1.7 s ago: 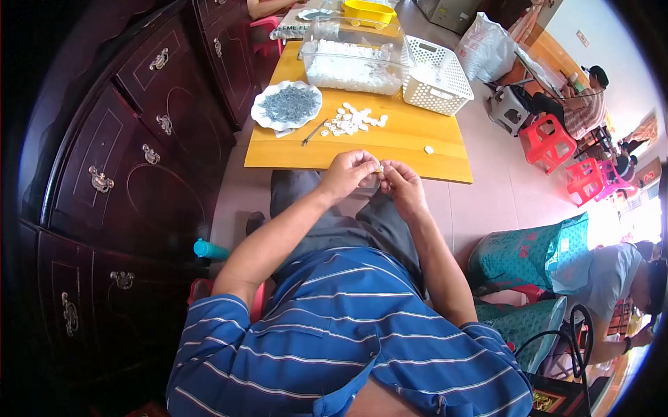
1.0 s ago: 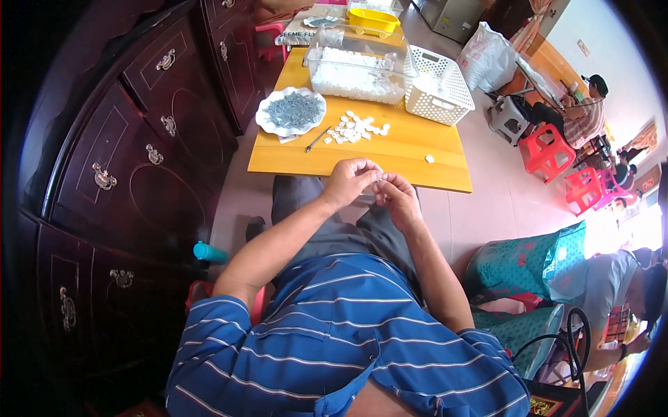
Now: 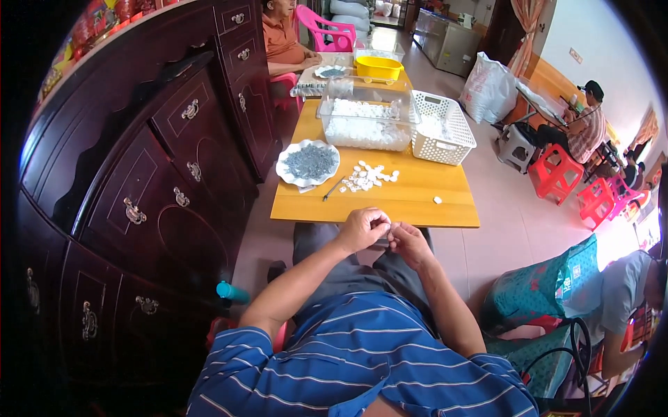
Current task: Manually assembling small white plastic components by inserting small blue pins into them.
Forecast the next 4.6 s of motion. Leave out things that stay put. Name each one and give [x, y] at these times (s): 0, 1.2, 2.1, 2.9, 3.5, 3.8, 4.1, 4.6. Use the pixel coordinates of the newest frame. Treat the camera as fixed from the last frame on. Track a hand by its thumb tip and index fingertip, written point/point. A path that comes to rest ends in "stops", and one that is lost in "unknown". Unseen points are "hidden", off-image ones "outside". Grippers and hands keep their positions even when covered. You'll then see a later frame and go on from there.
small white plastic cap: hidden hidden hidden [360, 197] [367, 213] [366, 202] [363, 200] [372, 207]
left hand: [387, 225]/[386, 223] [381, 222]/[381, 224] [380, 222]/[379, 224] [364, 205]/[363, 196] [370, 211]/[369, 203] [368, 205]/[365, 200] [368, 205]/[364, 205] [369, 208]/[371, 204]

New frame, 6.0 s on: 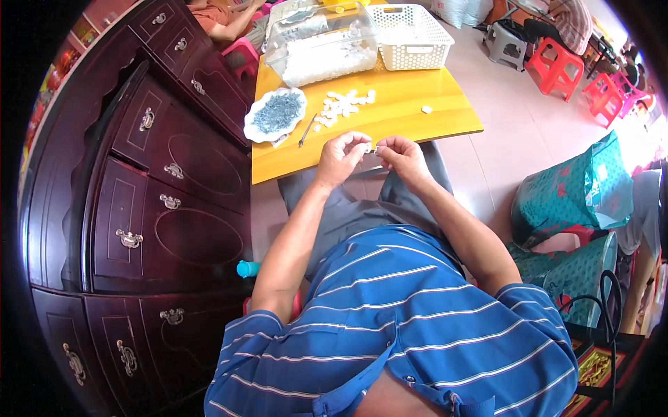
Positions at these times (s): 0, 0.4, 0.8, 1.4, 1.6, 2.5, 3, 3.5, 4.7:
small white plastic base: [376, 151] [376, 152] [376, 151] [373, 155] [374, 150] [374, 152] [374, 153] [375, 150] [438, 111]
left hand: [365, 146]/[368, 142] [366, 146]/[369, 142] [367, 148]/[371, 144] [370, 150]/[368, 138] [378, 158]/[373, 136] [377, 157]/[376, 147] [375, 154]/[376, 146] [375, 154]/[375, 145] [360, 122]/[358, 119]
right hand: [379, 149]/[378, 150] [380, 149]/[379, 150] [379, 150]/[378, 150] [374, 154]/[373, 155] [378, 150]/[376, 150] [379, 149]/[373, 151] [379, 149]/[374, 150] [377, 146]/[373, 149] [442, 104]/[446, 109]

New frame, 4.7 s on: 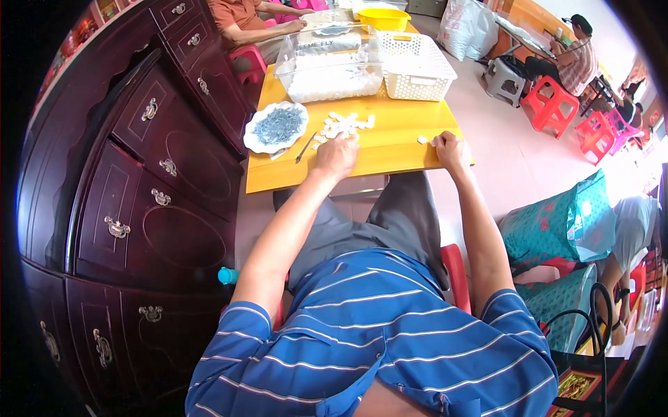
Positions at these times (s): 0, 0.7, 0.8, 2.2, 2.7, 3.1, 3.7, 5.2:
small white plastic base: hidden hidden hidden [355, 136] [362, 182] [362, 191] [362, 183] [358, 184]
left hand: [357, 146]/[355, 142] [348, 180]/[345, 177] [348, 181]/[346, 177] [336, 166]/[336, 165] [354, 175]/[355, 174] [358, 182]/[358, 182] [359, 183]/[359, 174] [352, 180]/[352, 180]
right hand: [438, 136]/[441, 141] [353, 143]/[349, 139] [348, 145]/[344, 141] [348, 153]/[353, 150] [365, 175]/[364, 184] [365, 181]/[363, 187] [367, 181]/[365, 187] [361, 184]/[361, 178]

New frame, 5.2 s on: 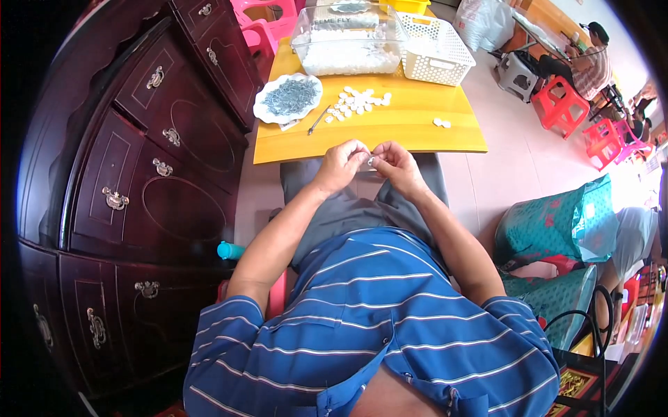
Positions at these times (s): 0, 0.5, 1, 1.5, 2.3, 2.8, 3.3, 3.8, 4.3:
small white plastic cap: hidden hidden hidden hidden hidden hidden [348, 128] [366, 137] [373, 146]
left hand: [365, 156]/[365, 156] [365, 157]/[365, 157] [366, 155]/[365, 156] [366, 161]/[366, 161] [349, 123]/[346, 115] [354, 129]/[350, 124] [357, 130]/[350, 129] [364, 141]/[367, 137] [371, 147]/[374, 143]

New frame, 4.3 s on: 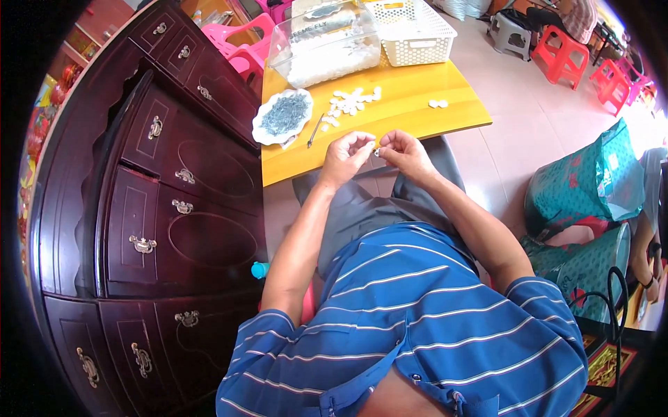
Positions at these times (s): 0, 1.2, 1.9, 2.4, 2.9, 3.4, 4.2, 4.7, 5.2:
small white plastic base: [378, 152] [378, 150] [378, 147] [377, 150] [379, 150] [378, 150] [377, 148] [376, 148] [397, 130]
left hand: [371, 145]/[374, 140] [377, 150]/[378, 143] [383, 157]/[379, 139] [381, 157]/[378, 145] [383, 157]/[380, 144] [379, 155]/[377, 146] [379, 152]/[377, 146] [378, 151]/[377, 145] [376, 119]/[369, 98]
right hand: [381, 151]/[381, 145] [381, 150]/[381, 145] [381, 147]/[380, 152] [382, 145]/[380, 151] [382, 146]/[381, 155] [381, 145]/[381, 155] [383, 146]/[380, 156] [382, 145]/[379, 152] [402, 126]/[396, 130]

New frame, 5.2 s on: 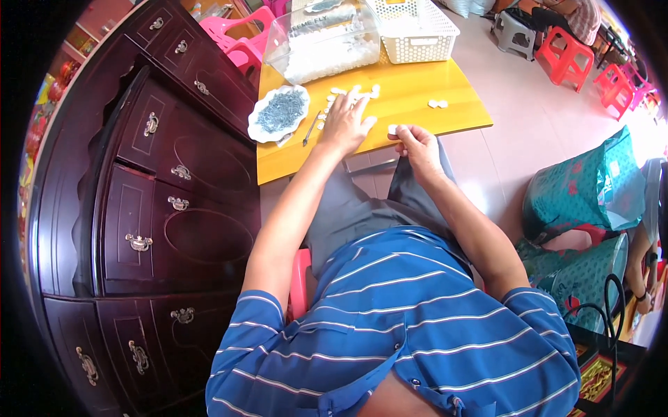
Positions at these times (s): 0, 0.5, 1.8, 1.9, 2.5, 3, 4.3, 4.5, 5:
small white plastic base: [394, 130] [401, 131] [439, 114] [443, 114] [441, 115] hidden [434, 108] stops
small white two-hole plastic piece: hidden hidden [380, 120] [380, 120] [380, 120] hidden [382, 125] [379, 126] [371, 132]
left hand: [373, 119]/[366, 96] [385, 136]/[372, 111] [373, 99]/[374, 98] [373, 99]/[373, 100] [372, 94]/[369, 97] [380, 98]/[375, 92] [353, 133]/[353, 130] [356, 135]/[357, 131] [366, 131]/[366, 127]
right hand: [398, 127]/[393, 131] [408, 130]/[402, 135] [447, 116]/[450, 120] [450, 116]/[452, 119] [450, 116]/[453, 116] [398, 104]/[398, 109] [384, 124]/[388, 120] [385, 122]/[391, 122] [379, 133]/[373, 131]

